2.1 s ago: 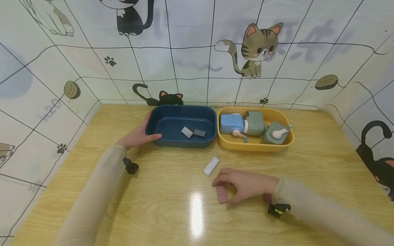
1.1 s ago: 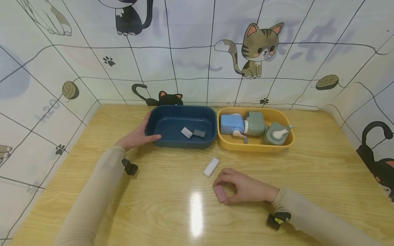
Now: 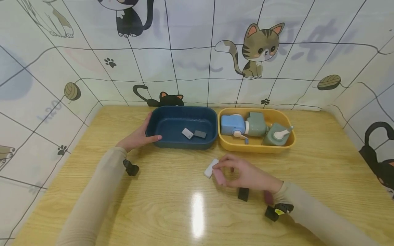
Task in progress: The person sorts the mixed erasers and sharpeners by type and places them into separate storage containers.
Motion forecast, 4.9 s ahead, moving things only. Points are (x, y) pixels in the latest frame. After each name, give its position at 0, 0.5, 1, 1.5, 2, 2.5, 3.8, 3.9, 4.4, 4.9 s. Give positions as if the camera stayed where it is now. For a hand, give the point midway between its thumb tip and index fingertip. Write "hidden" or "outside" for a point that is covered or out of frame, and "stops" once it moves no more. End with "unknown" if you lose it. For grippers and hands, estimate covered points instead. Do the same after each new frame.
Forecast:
pink eraser: (219, 176) (220, 172) (218, 168) (213, 158) (205, 153) (199, 147) (196, 135) (195, 133) (197, 131) (194, 128)
right hand: (220, 178) (220, 174) (218, 169) (215, 159) (206, 154) (201, 148) (197, 135) (197, 133) (198, 131) (198, 123)

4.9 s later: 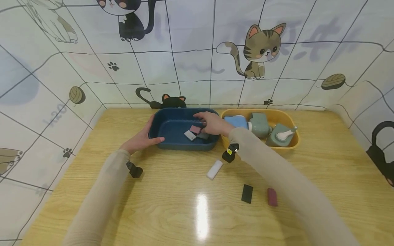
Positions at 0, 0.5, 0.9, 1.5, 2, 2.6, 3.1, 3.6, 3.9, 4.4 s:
right hand: (201, 124) (204, 129) (204, 133) (202, 149) (203, 156) (208, 170) (214, 176) stops

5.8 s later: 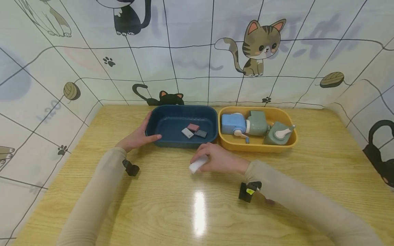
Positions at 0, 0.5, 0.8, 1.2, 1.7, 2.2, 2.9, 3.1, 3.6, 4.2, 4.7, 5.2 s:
long white eraser: (198, 163) (193, 159) (191, 154) (190, 148) (188, 139) (190, 135) (188, 139) stops
right hand: (197, 168) (191, 163) (189, 158) (188, 151) (187, 140) (189, 137) (186, 135) (188, 134) (192, 134) (195, 144) (203, 157) (213, 166)

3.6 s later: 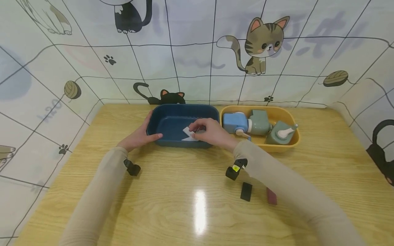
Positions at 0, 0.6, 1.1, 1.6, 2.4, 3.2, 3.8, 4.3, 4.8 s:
right hand: (194, 133) (197, 144) (205, 157) (214, 165) (231, 174) (245, 184) (249, 191) (246, 192) (243, 190)

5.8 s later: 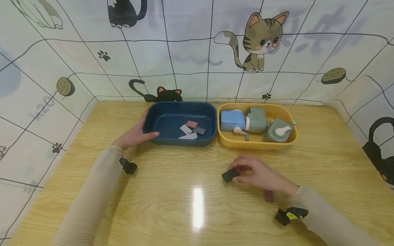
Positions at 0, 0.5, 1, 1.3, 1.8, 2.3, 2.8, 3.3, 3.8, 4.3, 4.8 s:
black eraser: (230, 175) (225, 165) (218, 158) (213, 154) (209, 144) (205, 138) (197, 130) (188, 128) (179, 131) (169, 134) (169, 134)
right hand: (233, 175) (228, 167) (221, 159) (217, 155) (212, 145) (208, 138) (200, 131) (191, 129) (182, 131) (182, 130) (197, 136)

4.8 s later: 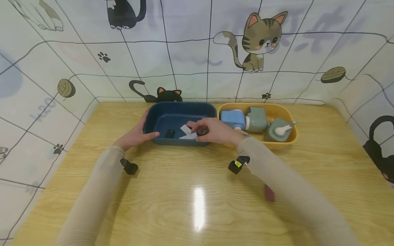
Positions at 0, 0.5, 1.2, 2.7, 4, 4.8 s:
dark magenta eraser: (270, 193) (270, 193) (270, 193) (270, 193) (256, 186) (241, 168)
right hand: (197, 136) (202, 142) (217, 153) (260, 186) (259, 184) (247, 170)

